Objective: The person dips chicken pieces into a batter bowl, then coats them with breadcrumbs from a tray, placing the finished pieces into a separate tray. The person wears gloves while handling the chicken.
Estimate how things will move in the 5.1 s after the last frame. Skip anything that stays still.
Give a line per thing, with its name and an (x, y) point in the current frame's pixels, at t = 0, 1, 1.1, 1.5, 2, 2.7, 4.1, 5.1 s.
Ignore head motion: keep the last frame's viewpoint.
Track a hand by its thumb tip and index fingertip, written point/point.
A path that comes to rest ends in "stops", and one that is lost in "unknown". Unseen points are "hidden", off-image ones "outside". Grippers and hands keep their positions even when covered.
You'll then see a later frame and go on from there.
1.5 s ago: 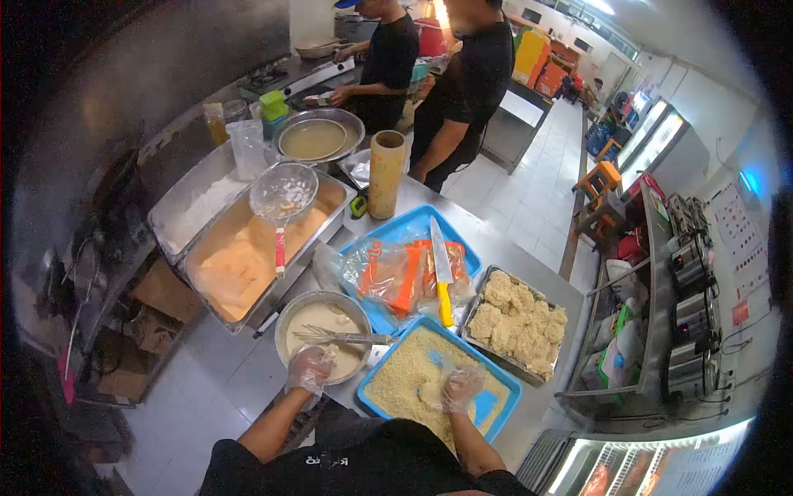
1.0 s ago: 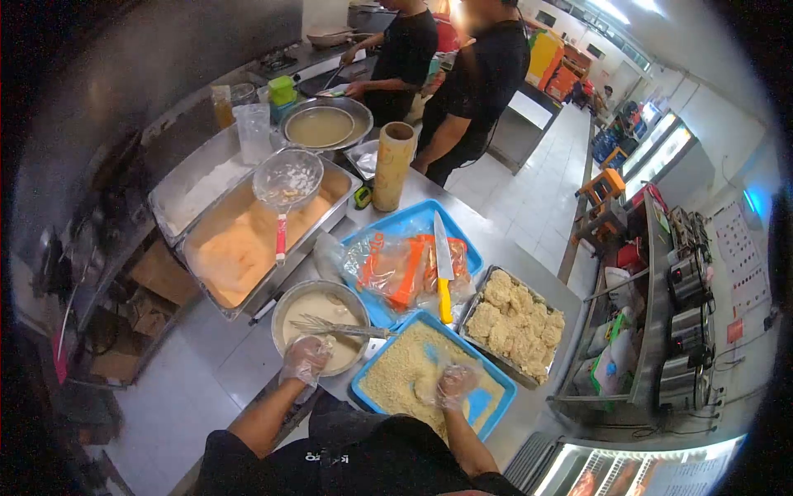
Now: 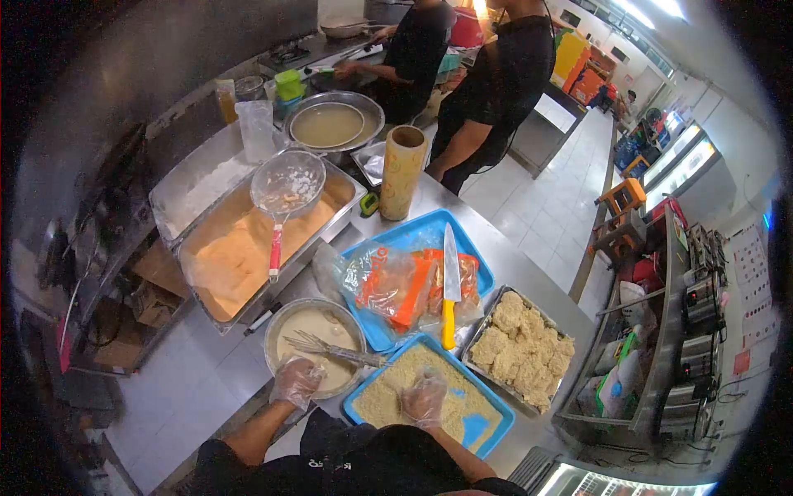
breadcrumb-coated chicken piece: (408, 401) (419, 409) (421, 407) (421, 408) (404, 411) (417, 405) (423, 399) (411, 393)
right hand: (405, 389)/(421, 378) (412, 400)/(432, 389) (412, 401)/(434, 391) (414, 400)/(436, 388) (393, 408)/(415, 386) (410, 398)/(423, 393) (429, 386)/(434, 383) (400, 388)/(416, 375)

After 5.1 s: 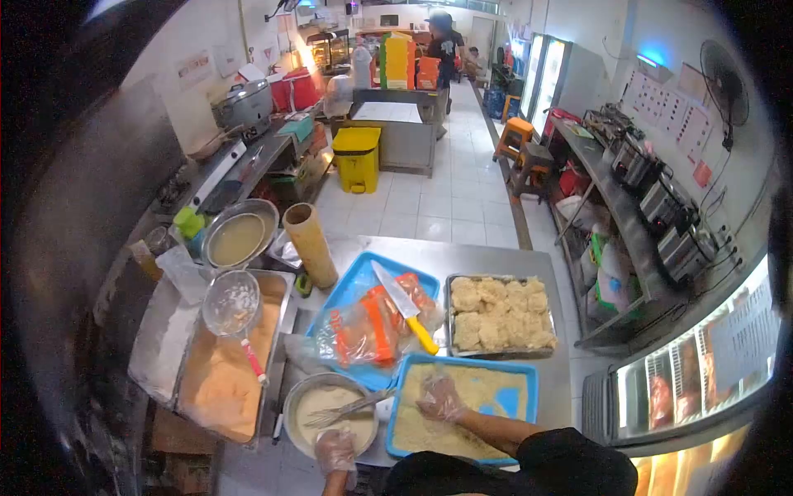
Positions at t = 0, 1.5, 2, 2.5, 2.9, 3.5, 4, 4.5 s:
breadcrumb-coated chicken piece: (430, 404) (416, 421) (416, 422) (416, 429) (419, 425) (423, 425) (431, 419) (440, 407)
right hand: (418, 406)/(424, 389) (406, 415)/(412, 411) (411, 418)/(411, 409) (412, 432)/(414, 420) (413, 429)/(415, 416) (415, 430)/(414, 412) (421, 416)/(423, 398) (433, 397)/(435, 387)

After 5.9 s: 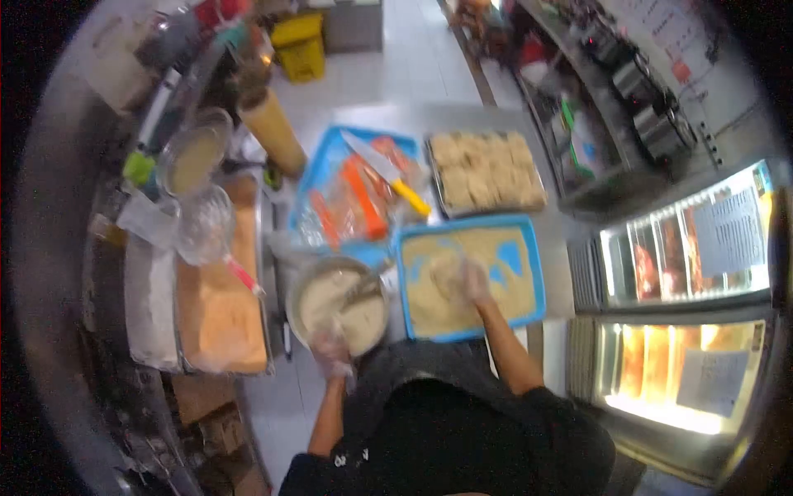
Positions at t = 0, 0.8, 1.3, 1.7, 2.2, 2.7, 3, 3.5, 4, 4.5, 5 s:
breadcrumb-coated chicken piece: (447, 277) (441, 286) (480, 246) (512, 168) (503, 182) hidden hidden hidden hidden hidden hidden
metal wire whisk: (357, 291) (357, 291) (357, 291) (357, 291) (357, 291) (344, 294) (344, 297) (375, 292) (367, 300) (369, 293) (368, 291)
left hand: (337, 329)/(332, 325) (340, 329)/(336, 330) (332, 336)/(330, 333) (338, 333)/(336, 332) (342, 330)/(337, 331) (328, 331)/(325, 329) (299, 341)/(297, 336) (323, 352)/(315, 348) (331, 354)/(327, 344) (334, 358)/(330, 349) (336, 344)/(327, 334)
right hand: (461, 267)/(460, 266) (442, 272)/(446, 269) (487, 220)/(489, 220) (515, 143)/(519, 148) (516, 155)/(517, 157) (364, 280)/(363, 262) (357, 281)/(353, 270) (388, 281)/(387, 275) (378, 273)/(378, 267) (373, 260)/(375, 261) (382, 248)/(379, 248)

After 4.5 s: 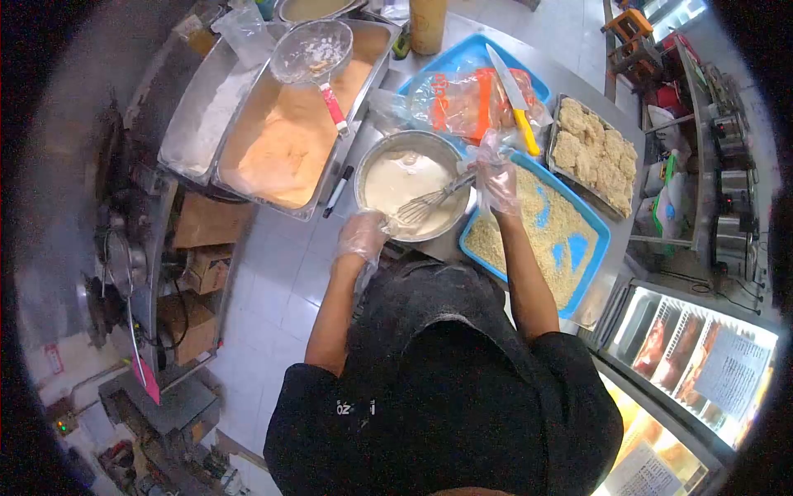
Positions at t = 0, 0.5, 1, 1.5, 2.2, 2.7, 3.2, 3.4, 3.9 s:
metal wire whisk: (447, 191) (449, 189) (447, 193) (454, 193) (480, 173) (459, 181) (464, 184) (464, 187) (460, 201)
batter-covered raw chicken piece: (409, 224) (409, 224) (410, 220) (415, 220) (427, 200) (431, 184) (450, 199) (446, 194) (449, 190)
left hand: (383, 232)/(383, 222) (394, 218)/(389, 206) (385, 225)/(379, 213) (394, 218)/(385, 209) (386, 202)/(389, 199) (385, 192)/(386, 190) (402, 190)/(402, 189) (400, 190)/(404, 184) (397, 186)/(402, 176)
right hand: (478, 159)/(477, 162) (494, 152)/(488, 152) (494, 161)/(491, 162) (506, 163)/(498, 168) (539, 171)/(534, 172) (522, 185)/(523, 180) (512, 184)/(523, 176) (512, 189)/(519, 181) (512, 198)/(514, 193)

